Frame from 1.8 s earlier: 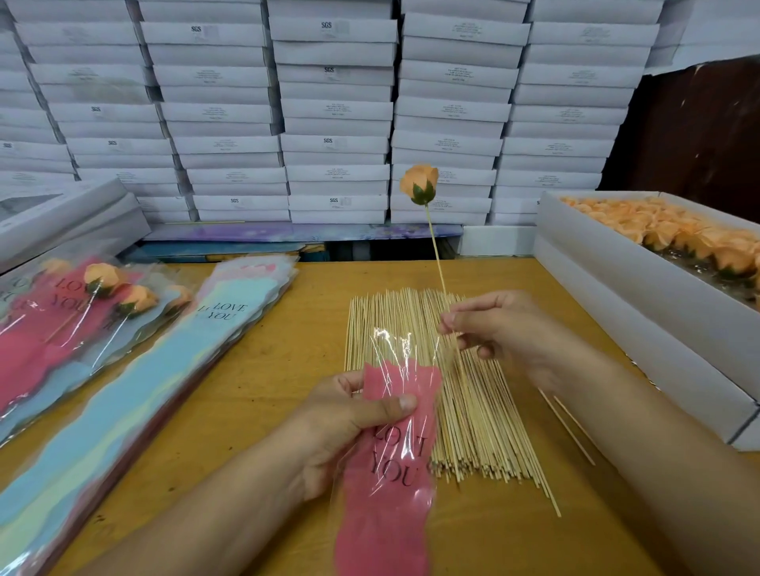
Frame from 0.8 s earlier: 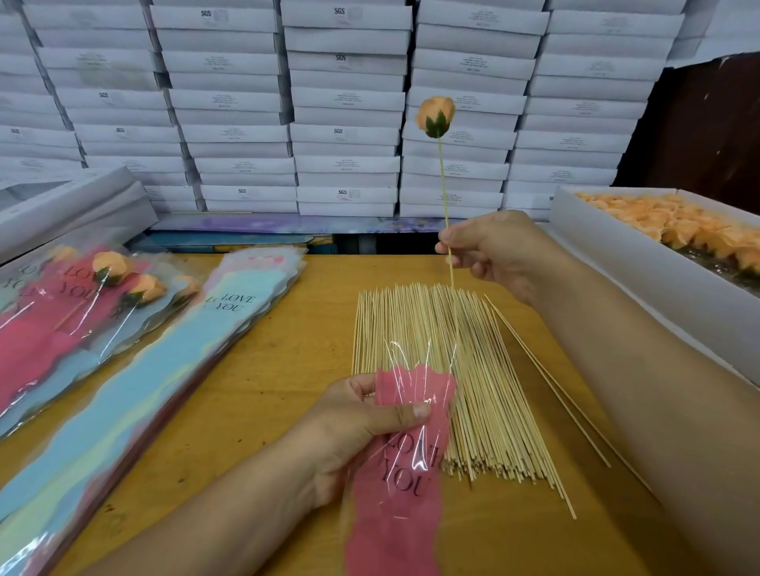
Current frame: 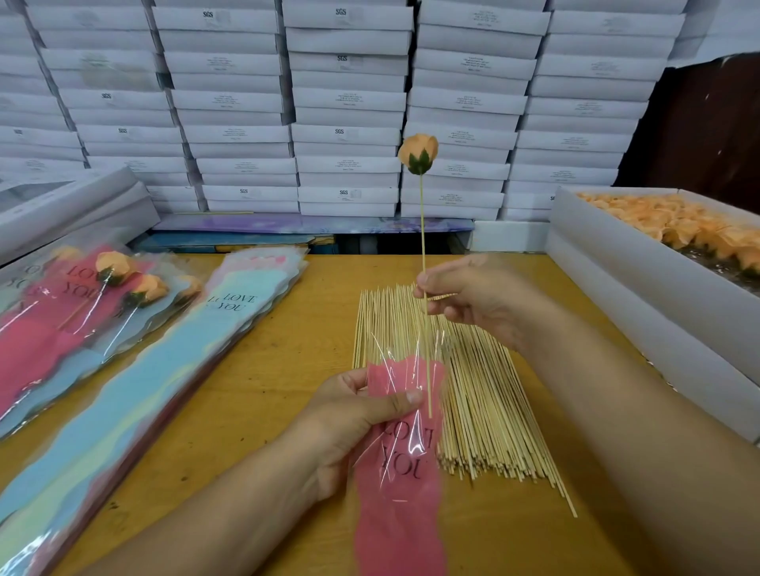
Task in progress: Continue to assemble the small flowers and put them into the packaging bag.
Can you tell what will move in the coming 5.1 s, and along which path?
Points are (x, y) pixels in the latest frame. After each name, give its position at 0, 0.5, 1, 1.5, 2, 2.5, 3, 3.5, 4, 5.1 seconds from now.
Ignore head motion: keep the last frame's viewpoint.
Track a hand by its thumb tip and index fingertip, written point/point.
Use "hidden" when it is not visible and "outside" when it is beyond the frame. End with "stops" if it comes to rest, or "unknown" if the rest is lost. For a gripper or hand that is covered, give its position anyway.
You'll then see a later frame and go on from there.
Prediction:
orange rose on a wooden stem: (418, 154) (415, 162) (433, 176) (424, 197) (426, 216) (436, 235) (415, 285) (415, 288) (412, 303) (399, 348)
left hand: (426, 413)/(415, 388) (423, 399)/(409, 376) (427, 411)/(414, 392) (425, 400)/(416, 378) (424, 397)/(412, 378) (428, 409)/(412, 385) (424, 400)/(410, 377) (423, 397)/(398, 376) (423, 410)/(399, 375) (413, 400)/(413, 382)
right hand: (418, 286)/(416, 287) (405, 308)/(405, 308) (415, 273)/(416, 273) (407, 293)/(405, 296) (408, 300)/(409, 306) (424, 269)/(423, 273) (405, 323)/(406, 327) (411, 259)/(418, 251) (413, 284)/(400, 275) (400, 321)/(387, 325)

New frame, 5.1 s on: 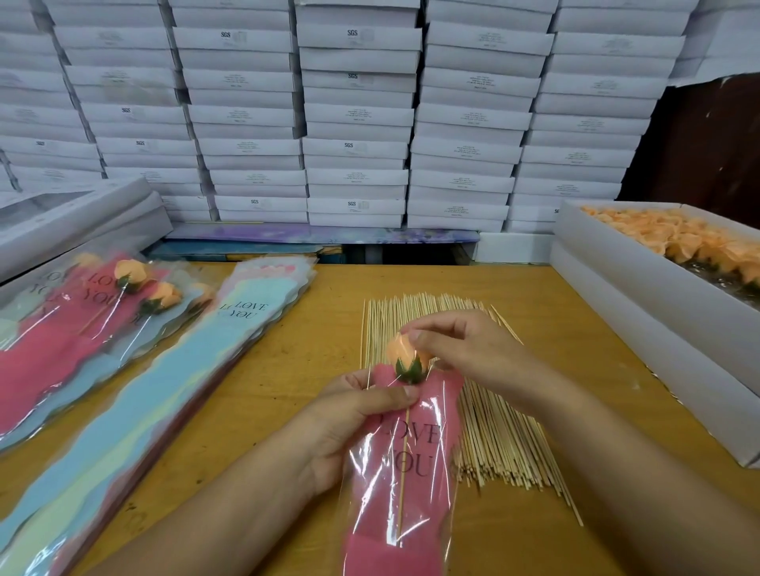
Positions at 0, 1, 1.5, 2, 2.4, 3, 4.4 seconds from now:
orange rose on a wooden stem: (408, 356) (407, 380) (409, 389) (407, 407) (392, 386) (418, 346) (429, 310)
pink LOVE YOU packaging bag: (401, 485) (396, 482) (396, 483) (394, 486) (395, 476) (419, 459) (426, 427)
left hand: (423, 406)/(422, 389) (418, 386)/(415, 367) (422, 386)/(411, 364) (421, 394)/(415, 362) (405, 369)/(398, 348) (427, 419)/(424, 391) (434, 418)/(442, 404)
right hand: (409, 330)/(397, 334) (408, 321)/(393, 338) (411, 318)/(394, 325) (405, 340)/(387, 330) (413, 363)/(408, 350) (443, 329)/(444, 317) (419, 364)/(415, 351)

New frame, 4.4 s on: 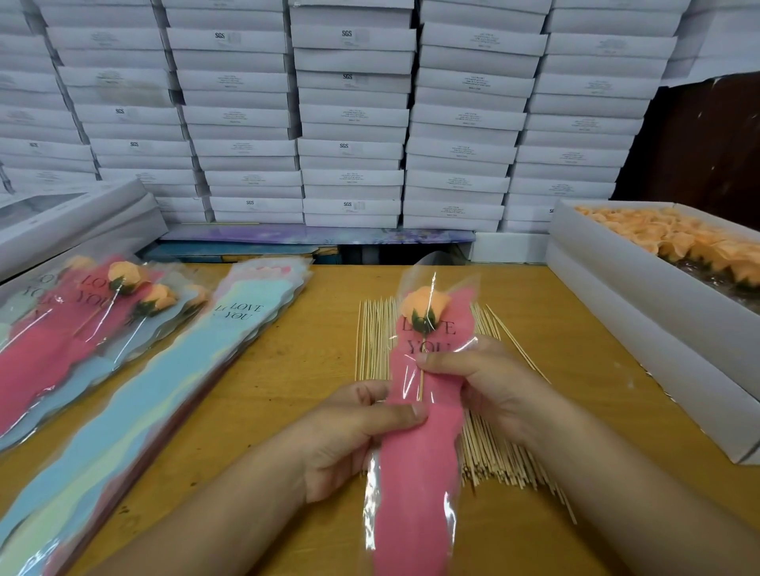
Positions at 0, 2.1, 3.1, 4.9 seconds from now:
orange rose on a wooden stem: (424, 310) (37, 282) stops
pink LOVE YOU packaging bag: (422, 428) (43, 364) stops

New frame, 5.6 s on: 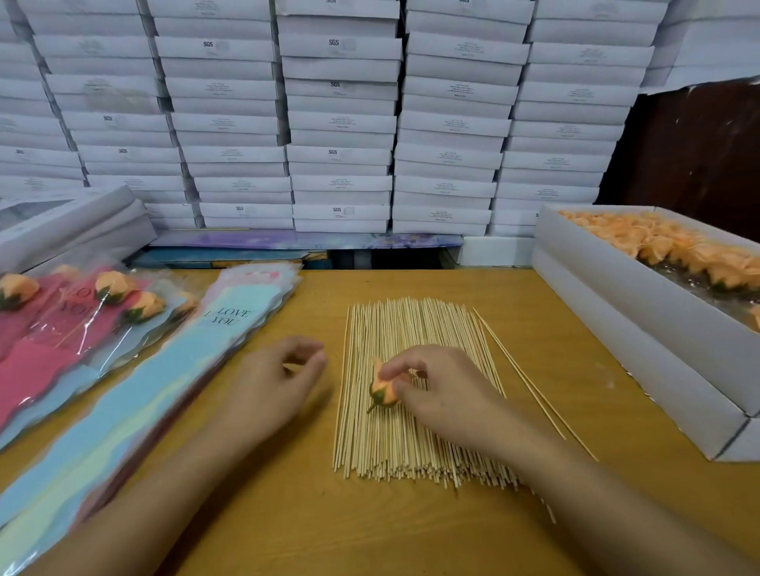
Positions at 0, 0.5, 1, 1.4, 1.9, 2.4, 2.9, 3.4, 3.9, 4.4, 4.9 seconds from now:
orange rose head: (382, 390) (366, 389) (353, 362) (343, 360) (340, 358) (322, 338) (318, 298) (283, 289) (288, 290) stops
thin wooden stick: hidden hidden hidden hidden (475, 405) (449, 387) (438, 383) (450, 403) (448, 408) (447, 408) (444, 382)
left hand: (324, 356)/(328, 347) (385, 412)/(391, 399) (363, 379)/(367, 366) (354, 371)/(359, 356) (352, 370)/(355, 356) (334, 358)/(342, 346) (331, 303)/(344, 308) (293, 290)/(307, 294) (297, 291)/(312, 296) stops
right hand: (384, 380)/(369, 378) (371, 386)/(357, 376) (428, 350)/(431, 333) (450, 370)/(471, 396) (454, 373)/(473, 384) (447, 386)/(436, 381) (433, 396)/(433, 403) (449, 414)/(444, 417) (446, 421)/(445, 423) (445, 419)/(440, 421) (426, 387)/(438, 388)

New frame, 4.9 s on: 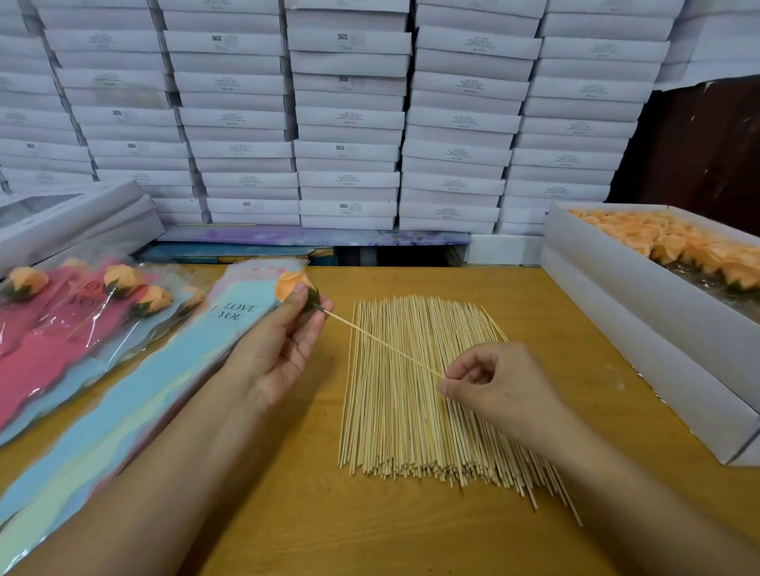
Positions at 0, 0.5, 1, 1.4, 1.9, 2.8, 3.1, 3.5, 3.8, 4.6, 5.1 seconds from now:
orange rose head: (297, 290) (301, 293) (298, 292) (303, 294) (301, 294) (333, 304) (337, 308) (346, 315) (377, 326) (524, 254) (469, 244)
thin wooden stick: (451, 380) (452, 376) (452, 370) (461, 363) (456, 374) (420, 457) (395, 462) (407, 461) (416, 463) (463, 415) (442, 414)
left hand: (308, 289)/(322, 293) (315, 293)/(324, 296) (310, 293)/(320, 295) (315, 295)/(325, 296) (313, 297)/(325, 298) (340, 304)/(358, 320) (345, 308)/(358, 324) (354, 316)/(366, 331) (384, 326)/(396, 343) (453, 437)/(453, 426) (445, 423)/(449, 419)
right hand: (433, 384)/(445, 385) (441, 368)/(443, 387) (436, 366)/(437, 370) (450, 361)/(447, 369) (447, 367)/(442, 383) (408, 470)/(408, 470) (384, 475)/(373, 464) (383, 442)/(369, 422) (391, 432)/(378, 405) (482, 330)/(478, 309) (446, 360)/(441, 329)

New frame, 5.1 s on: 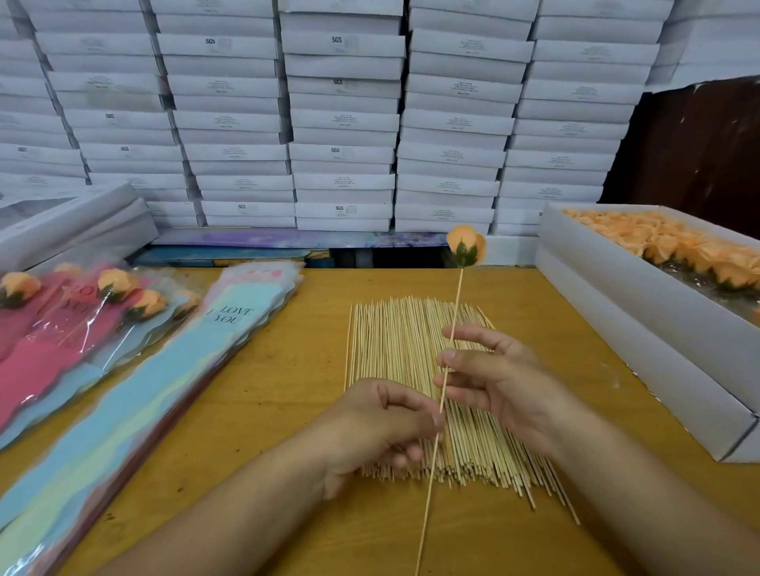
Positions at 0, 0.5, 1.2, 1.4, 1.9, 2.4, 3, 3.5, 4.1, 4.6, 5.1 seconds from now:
orange rose head: (465, 246) (449, 213) (456, 208) (455, 207) (453, 207) (454, 205) (450, 205) (443, 210) (449, 223) (411, 227) (426, 218)
thin wooden stick: (441, 416) (444, 391) (452, 376) (451, 376) (453, 373) (453, 373) (452, 375) (449, 382) (454, 386) (445, 404) (453, 394)
blue LOVE YOU packaging bag: (141, 398) (141, 398) (141, 398) (160, 382) (162, 380) (157, 378) (180, 399) (342, 417) (398, 450) (401, 451) (414, 478)
left hand: (443, 424)/(447, 421) (448, 434)/(447, 431) (262, 303)/(261, 309) (211, 330)/(182, 341) (195, 338)/(171, 345) (184, 341)/(160, 331) (211, 327)/(213, 315) (342, 372)/(342, 362) (386, 427)/(387, 411) (405, 351)/(397, 362) (411, 392)/(412, 386)
right hand: (444, 361)/(438, 331) (441, 369)/(436, 337) (447, 370)/(439, 343) (447, 368)/(439, 344) (448, 367)/(440, 341) (447, 366)/(442, 340) (446, 370)/(439, 344) (444, 377)/(433, 353) (452, 378)/(437, 352) (438, 394)/(424, 366) (448, 385)/(434, 361)

